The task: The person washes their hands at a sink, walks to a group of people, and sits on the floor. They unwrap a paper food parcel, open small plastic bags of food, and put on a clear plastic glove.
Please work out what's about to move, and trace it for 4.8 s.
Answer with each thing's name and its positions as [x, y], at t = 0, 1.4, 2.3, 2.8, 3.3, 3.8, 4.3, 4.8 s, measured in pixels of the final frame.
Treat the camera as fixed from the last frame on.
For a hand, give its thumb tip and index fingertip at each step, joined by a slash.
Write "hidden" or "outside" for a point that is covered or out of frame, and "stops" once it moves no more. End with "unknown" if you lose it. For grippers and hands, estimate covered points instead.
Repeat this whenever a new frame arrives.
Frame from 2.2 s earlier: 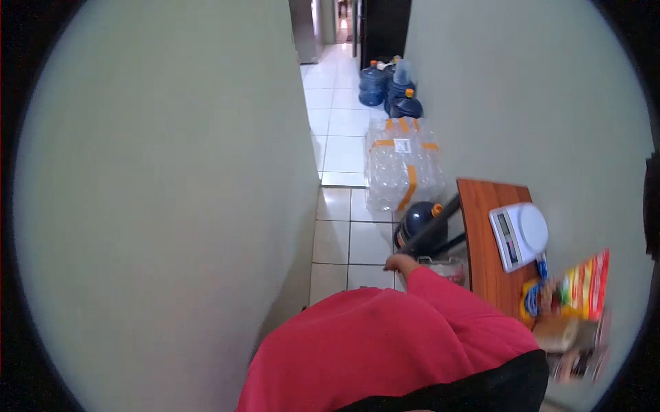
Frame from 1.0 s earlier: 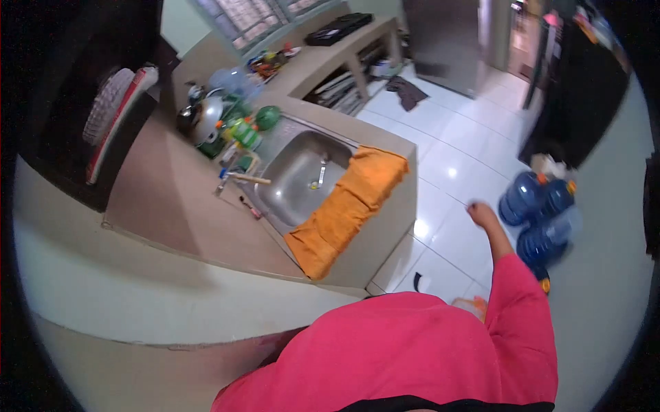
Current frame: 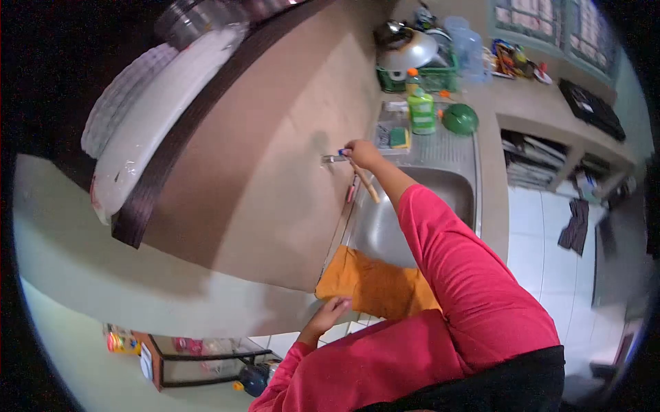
left hand: [347, 296]/[352, 292] [394, 213]/[381, 205] [396, 214]/[385, 210] [380, 204]/[383, 203] [398, 204]/[381, 199] [397, 216]/[396, 212] [376, 200]/[381, 203] [374, 206]/[389, 201]
right hand: [343, 150]/[345, 145] [370, 212]/[367, 214] [375, 212]/[374, 218] [380, 210]/[376, 213] [374, 197]/[364, 208] [374, 210]/[378, 220] [389, 202]/[380, 200] [384, 211]/[380, 211]

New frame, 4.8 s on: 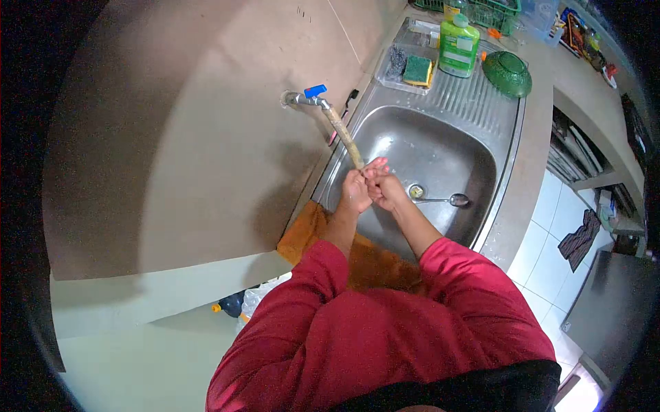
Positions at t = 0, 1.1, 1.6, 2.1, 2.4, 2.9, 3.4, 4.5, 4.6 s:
left hand: [358, 166]/[380, 162] [358, 193]/[358, 187] [367, 267]/[376, 246] [253, 339]/[253, 335] [180, 350]/[179, 330] [165, 308]/[157, 303] [201, 275]/[204, 276] [150, 205]/[154, 208] [150, 200]/[154, 204]
right hand: [371, 173]/[366, 171] [304, 98]/[323, 87] [429, 217]/[432, 207] [268, 347]/[265, 336] [182, 320]/[192, 322] [158, 312]/[167, 315] [164, 217]/[168, 215] [138, 173]/[141, 171] [138, 172]/[142, 170]

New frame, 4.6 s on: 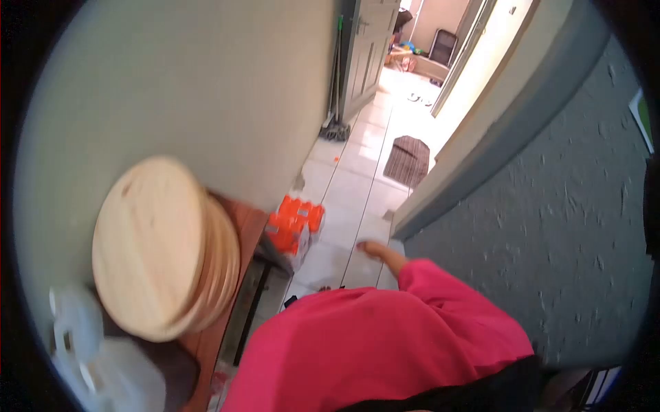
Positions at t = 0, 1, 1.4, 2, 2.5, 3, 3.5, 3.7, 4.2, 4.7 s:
left hand: [276, 328]/[271, 326] [356, 69]/[354, 75] [378, 70]/[376, 75] [406, 41]/[404, 44] [418, 28]/[418, 33] [402, 21]/[400, 23] [383, 24]/[382, 27] [373, 25]/[371, 27] [338, 14]/[337, 16] [332, 2]/[334, 4]
right hand: [353, 246]/[356, 246] [413, 89]/[413, 93] [401, 99]/[402, 100] [436, 59]/[437, 61] [437, 41]/[438, 42] [417, 26]/[418, 28] [401, 21]/[401, 22] [385, 11]/[385, 12] [353, 2]/[353, 5] [340, 4]/[339, 6]

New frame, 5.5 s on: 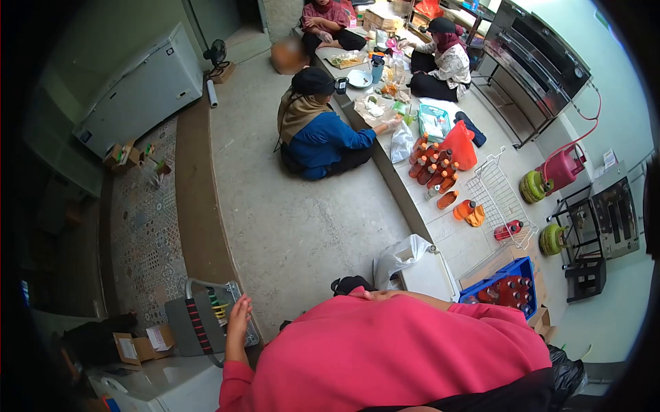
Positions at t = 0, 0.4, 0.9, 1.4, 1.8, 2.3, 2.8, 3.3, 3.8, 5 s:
left hand: [248, 303]/[249, 297] [251, 178]/[264, 182] [172, 135]/[174, 140] [233, 54]/[237, 59] [220, 65]/[219, 68] [284, 21]/[286, 22] [313, 43]/[314, 46] [346, 62]/[346, 65] [344, 66]/[345, 68] [382, 92]/[388, 94]
right hand: [368, 305]/[357, 312] [307, 170]/[305, 186] [231, 83]/[230, 98] [257, 77]/[260, 83] [277, 53]/[284, 59] [279, 52]/[282, 60] [360, 56]/[362, 62] [382, 79]/[389, 81] [387, 89]/[396, 84] [384, 92]/[387, 93]

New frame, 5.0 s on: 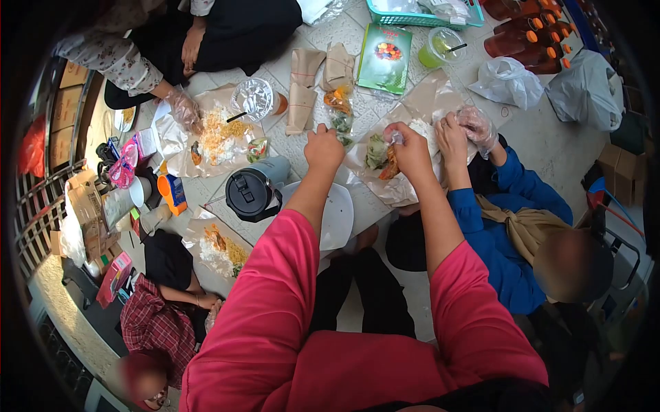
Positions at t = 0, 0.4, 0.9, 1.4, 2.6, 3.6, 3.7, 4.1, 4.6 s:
small plastic bag of green vegetables: [340, 126] [350, 129] [342, 135] [313, 344] [431, 401] [476, 377] [481, 380] [477, 375] [471, 349]
small plastic bags of orange food: [337, 100] [336, 100] [399, 152] [456, 411] outside outside outside [465, 406] [479, 361]
left hand: [334, 142]/[329, 124] [340, 119]/[321, 111] [340, 136]/[329, 129] [327, 370]/[334, 368] outside [480, 398]/[481, 393] [483, 399]/[485, 396] [484, 391]/[485, 387] [476, 364]/[477, 361]
right hand: [394, 142]/[389, 129] [353, 98]/[348, 86] [421, 182]/[417, 171] outside outside outside outside [462, 411]/[463, 410] [477, 368]/[479, 366]

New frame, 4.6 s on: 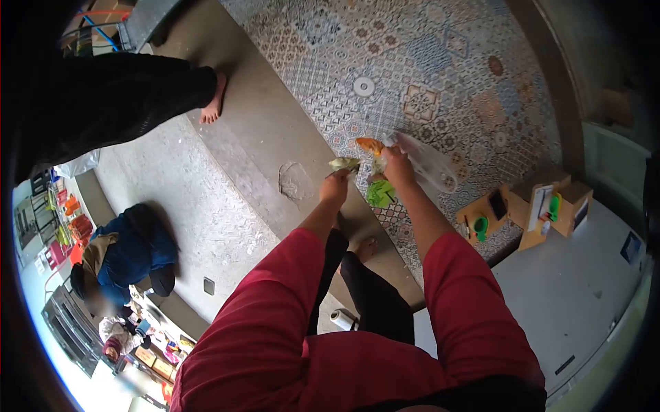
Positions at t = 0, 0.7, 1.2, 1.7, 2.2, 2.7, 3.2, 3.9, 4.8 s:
small plastic bag of green vegetables: [344, 165] [361, 155] [361, 155] hidden hidden hidden hidden hidden hidden
left hand: [347, 178]/[347, 170] [267, 334]/[262, 319] [324, 395]/[323, 384] outside/[325, 410] [265, 409]/[268, 404] [259, 402]/[265, 399] [164, 383]/[166, 379] [135, 323]/[136, 322] [136, 306]/[139, 311]
right hand: [390, 161]/[386, 152] [456, 311]/[458, 297] [503, 320]/[500, 307] [238, 372]/[249, 378] outside [135, 391]/[137, 390] [123, 362]/[125, 359] [129, 312]/[130, 310] [130, 305]/[125, 292]

